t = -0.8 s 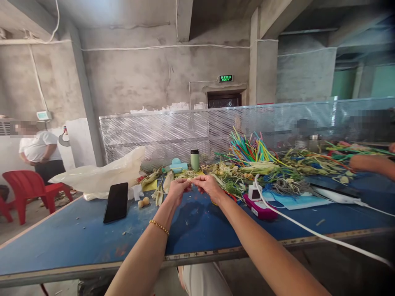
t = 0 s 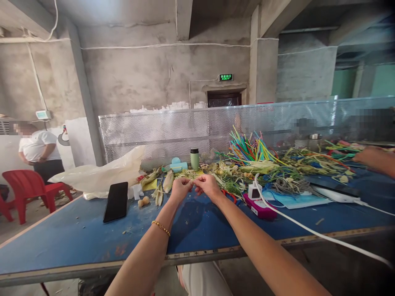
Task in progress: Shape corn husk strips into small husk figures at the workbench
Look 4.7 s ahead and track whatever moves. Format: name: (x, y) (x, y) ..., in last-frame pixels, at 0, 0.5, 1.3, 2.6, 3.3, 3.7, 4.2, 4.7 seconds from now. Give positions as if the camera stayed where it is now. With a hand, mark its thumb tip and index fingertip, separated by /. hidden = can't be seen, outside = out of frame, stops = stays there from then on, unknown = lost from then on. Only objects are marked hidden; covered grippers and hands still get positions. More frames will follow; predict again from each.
small pale corn husk strip figure: (192, 181) (191, 182) (195, 184) (195, 184) (184, 180) (176, 163) (169, 159) (178, 167)
left hand: (196, 182)/(193, 186) (199, 183)/(195, 188) (200, 192)/(198, 193) (197, 185)/(196, 189) (189, 178)/(188, 183) (177, 162)/(178, 165) (171, 159)/(171, 163) (181, 166)/(180, 169)
right hand: (190, 180)/(195, 183) (189, 181)/(196, 184) (196, 186)/(196, 187) (193, 183)/(200, 188) (208, 187)/(205, 171) (211, 250)/(203, 217) outside/(135, 251) (156, 294)/(154, 243)

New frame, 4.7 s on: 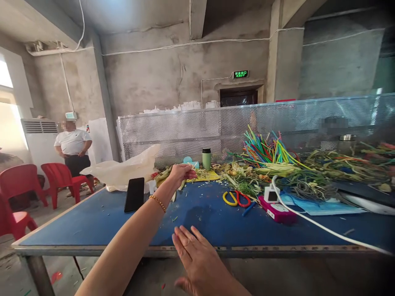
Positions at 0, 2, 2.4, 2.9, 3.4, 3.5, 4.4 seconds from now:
small pale corn husk strip figure: (192, 167) (210, 178) (206, 178) (207, 179) stops
left hand: (194, 166)/(194, 169) (213, 179)/(212, 184) (208, 180)/(209, 184) (211, 180)/(211, 185) (211, 184)/(213, 185) (211, 185)/(214, 183) (211, 182)/(210, 186)
right hand: (172, 282)/(170, 236) (319, 117)/(273, 138) (205, 176)/(213, 183) (206, 178)/(210, 183) (208, 179)/(211, 183) stops

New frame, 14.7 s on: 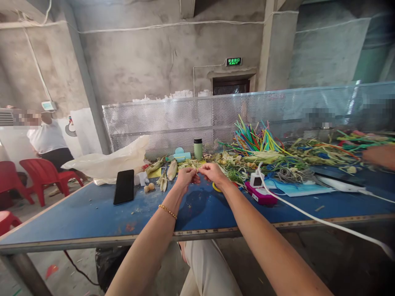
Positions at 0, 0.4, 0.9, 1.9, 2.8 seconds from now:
left hand: (200, 169)/(198, 174) (202, 168)/(197, 174) (203, 170)/(198, 175) (201, 173)/(199, 174) (203, 177)/(203, 175)

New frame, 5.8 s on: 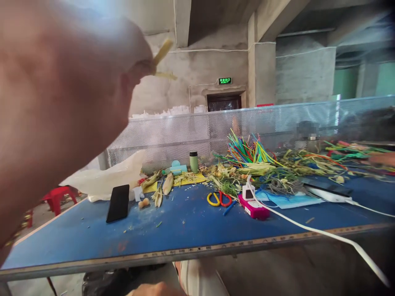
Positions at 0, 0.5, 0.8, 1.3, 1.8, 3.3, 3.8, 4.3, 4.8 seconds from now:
small pale corn husk strip figure: hidden hidden hidden (193, 177) (192, 181) (194, 189) (195, 190) (193, 189) (194, 193)

